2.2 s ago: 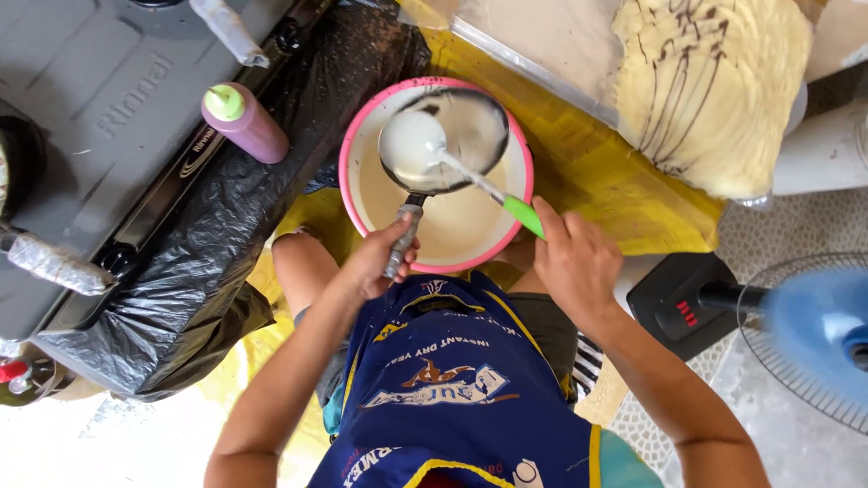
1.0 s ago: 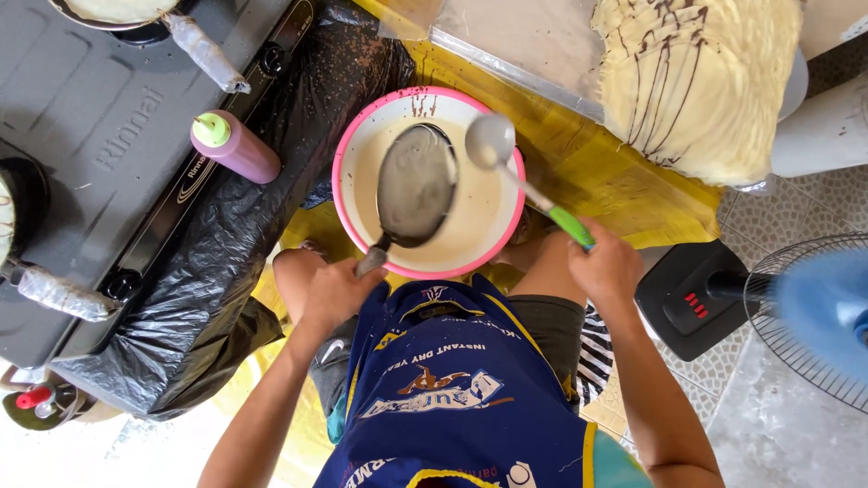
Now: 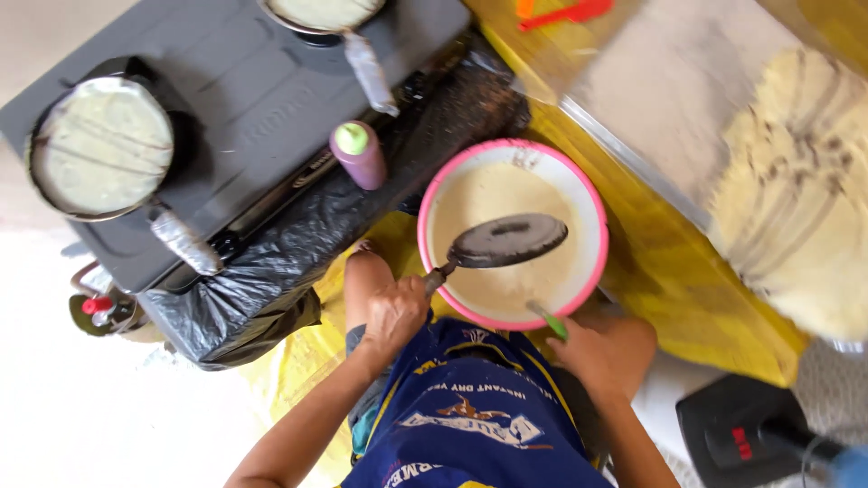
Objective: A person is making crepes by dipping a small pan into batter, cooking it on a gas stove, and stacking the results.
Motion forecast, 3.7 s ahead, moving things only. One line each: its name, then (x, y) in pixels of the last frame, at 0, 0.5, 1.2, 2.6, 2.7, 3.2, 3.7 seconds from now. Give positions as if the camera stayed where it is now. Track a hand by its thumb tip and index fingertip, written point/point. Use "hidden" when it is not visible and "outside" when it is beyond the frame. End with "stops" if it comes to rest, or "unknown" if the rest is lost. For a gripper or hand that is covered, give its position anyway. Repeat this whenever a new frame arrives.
small frying pan with wrapped handle: (507, 240) (475, 227) outside outside stops
small frying pan with wrapped handle: (323, 8) (323, 8) outside (840, 105) (821, 99) (703, 27) (247, 195)
ladle with green handle: (545, 316) (564, 325) stops
crepe with chocolate stripes: (323, 8) (323, 8) outside (810, 189) stops
left hand: (431, 287)/(415, 289) (432, 303)/(413, 309) (358, 43)/(377, 65) (452, 300)/(475, 315) (455, 301)/(478, 317) (501, 313)/(502, 303) (364, 301)/(367, 315)
right hand: (548, 345)/(555, 323) (397, 85)/(398, 93) (647, 126)/(612, 122) outside outside (723, 147)/(748, 128) (393, 239)/(392, 253)

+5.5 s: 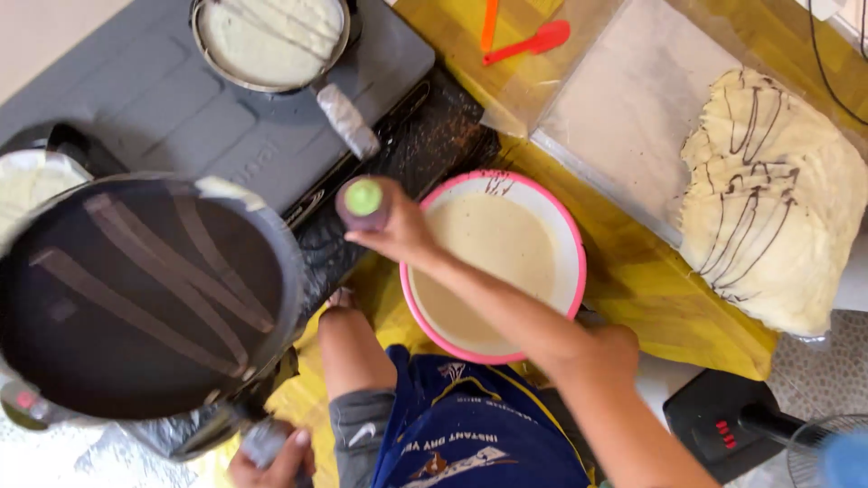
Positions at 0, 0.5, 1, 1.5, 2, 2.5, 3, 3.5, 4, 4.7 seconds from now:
small frying pan with wrapped handle: (147, 296) (256, 246) (344, 207) (633, 352) (662, 424) (669, 423) (667, 460) (597, 292) (418, 258) (434, 249)
ladle with green handle: (565, 346) (565, 346) (565, 346) (565, 346) (565, 346) (565, 346) (565, 346) (565, 346) (565, 346) (550, 279)
purple squeeze bottle with green cap: (364, 206) (348, 185) stops
red spatula: (529, 43) (529, 43) (573, 48) (664, 428) (642, 475) outside (688, 440) (704, 379) (567, 32) hidden
right hand: (351, 238)/(367, 181) (531, 51)/(547, 31) (550, 66)/(567, 50) (658, 458)/(660, 444) outside outside (597, 487)/(589, 486) (661, 400)/(678, 373) (536, 58)/(551, 20) (568, 289)/(567, 288)

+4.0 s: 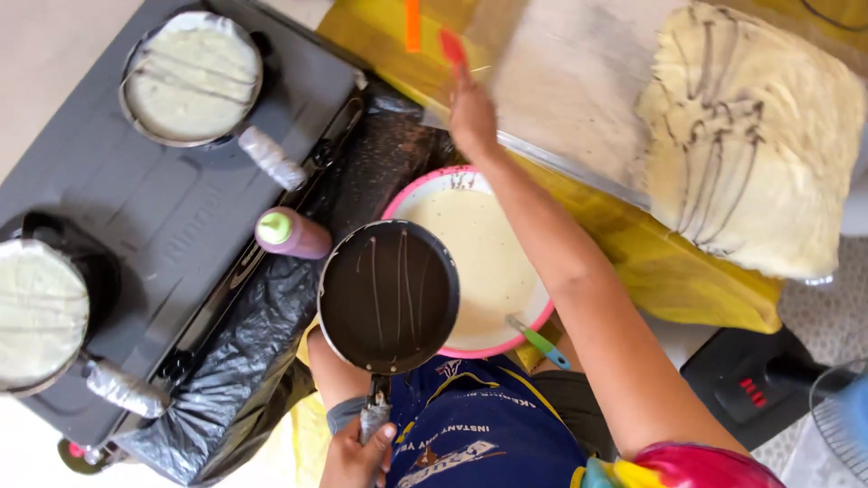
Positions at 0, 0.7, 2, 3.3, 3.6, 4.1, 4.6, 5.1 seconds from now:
small frying pan with wrapped handle: (388, 296) (401, 279) (427, 241) (502, 276) (492, 278) (503, 280) (452, 278) (463, 291)
ladle with green handle: (537, 340) (526, 285) (509, 306) (550, 294) (566, 289) (531, 299) (537, 321) (522, 344)
red spatula: (454, 57) hidden (444, 71) stops
left hand: (388, 426)/(388, 437) (408, 384)/(399, 419) (426, 352)/(438, 364) (462, 371)/(453, 386) (454, 371)/(449, 387) (463, 378)/(455, 394) (407, 368)/(374, 379) (377, 371)/(380, 378)
right hand: (452, 76)/(456, 37) (555, 288)/(553, 287) (596, 325)/(581, 304) (602, 339)/(611, 310) (616, 338)/(628, 311) (575, 336)/(583, 311) (574, 347)/(577, 328) (552, 361)/(543, 341)

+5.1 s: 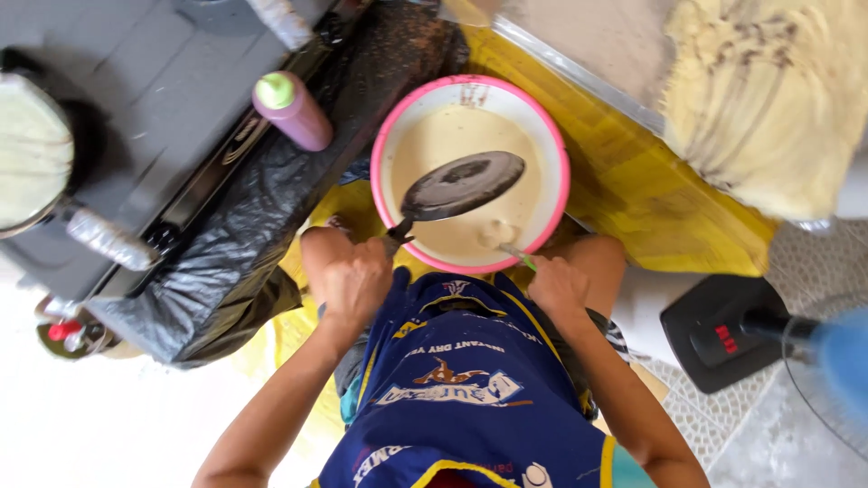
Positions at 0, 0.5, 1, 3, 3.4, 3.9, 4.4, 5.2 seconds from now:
small frying pan with wrapped handle: (462, 186) (449, 179) (420, 108) hidden (18, 166) stops
small frying pan with wrapped handle: (24, 153) (24, 153) (6, 129) outside (286, 106) (177, 249) (444, 209) (357, 195)
ladle with green handle: (513, 252) hidden hidden (522, 273) stops
purple squeeze bottle with green cap: (293, 111) (293, 111) (293, 111) (293, 111) (291, 118) (288, 125) (493, 240) (447, 182)
crepe with chocolate stripes: (24, 153) (24, 153) outside (759, 90) stops
left hand: (369, 243)/(371, 251) (401, 260)/(391, 267) (315, 212)/(319, 228) (293, 335)/(306, 330) (449, 275)/(419, 227) (258, 374)/(258, 375) (407, 313)/(403, 332) (345, 317)/(351, 336)
right hand: (537, 277)/(531, 260) (445, 277)/(444, 253) outside/(20, 220) (828, 52)/outside (438, 214)/(413, 231) (272, 161)/(299, 99) (480, 259)/(485, 217) (421, 194)/(451, 136)

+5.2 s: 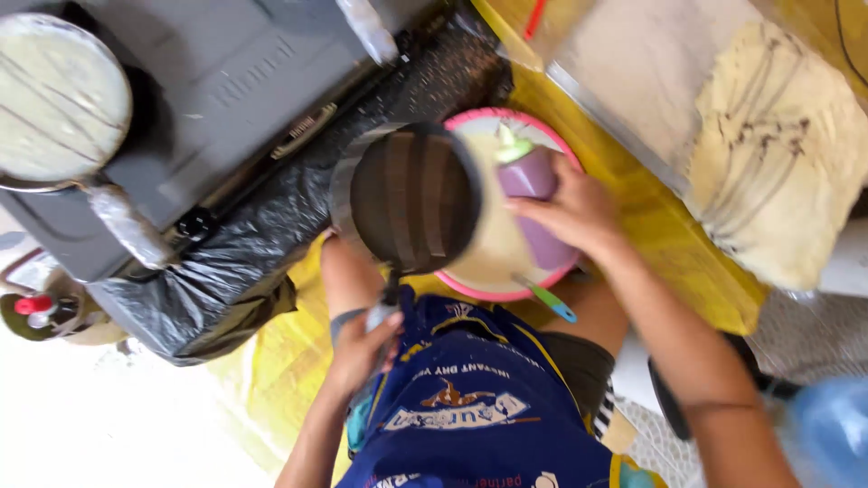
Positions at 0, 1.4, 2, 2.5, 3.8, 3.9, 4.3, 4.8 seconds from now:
small frying pan with wrapped handle: (407, 198) (501, 177) (500, 158) (504, 154) (564, 212) (572, 209) (529, 194) (514, 205)
ladle with green handle: (545, 297) (620, 245) (608, 204) (611, 194) (650, 213) (638, 213) (617, 220) (555, 275)
purple squeeze bottle with green cap: (533, 201) (349, 125) stops
left hand: (396, 313)/(395, 333) (447, 250)/(415, 258) (463, 228)/(456, 253) (474, 263)/(477, 281) (502, 308)/(494, 323) (506, 309)/(498, 321) (469, 275)/(458, 283) (433, 264)/(424, 265)
right hand: (507, 208)/(539, 160) (667, 276)/(671, 274) (655, 263)/(656, 232) (672, 262)/(669, 231) (681, 284)/(690, 249) (682, 285)/(680, 248) (646, 285)/(657, 261) (578, 306)/(564, 287)

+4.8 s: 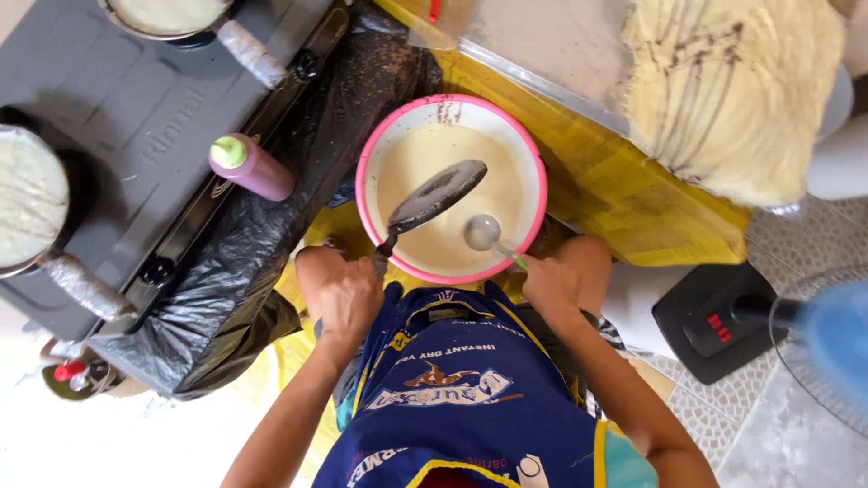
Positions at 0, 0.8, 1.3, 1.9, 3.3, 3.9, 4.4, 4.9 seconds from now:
small frying pan with wrapped handle: (165, 11) (165, 11) outside outside (141, 183) (282, 212) (437, 209) (352, 176)
small frying pan with wrapped handle: (438, 195) (412, 204) outside (203, 51) stops
ladle with green handle: (506, 251) (513, 267) stops
purple squeeze bottle with green cap: (252, 167) (252, 167) (252, 167) (252, 167) hidden (379, 189) (504, 256) (464, 147)
crepe with chocolate stripes: (165, 11) (165, 11) outside outside (670, 73) stops
left hand: (374, 272)/(363, 277) (407, 287)/(402, 304) (268, 62)/(285, 82) (251, 123)/(317, 121) (297, 297)/(282, 292) (322, 325)/(317, 336) (418, 305)/(406, 322) (354, 296)/(351, 328)
right hand: (534, 275)/(520, 260) (277, 36)/(276, 63) outside (656, 151)/(658, 129) (310, 222)/(317, 216) (354, 212)/(380, 152) (482, 278)/(500, 233) (436, 155)/(471, 109)

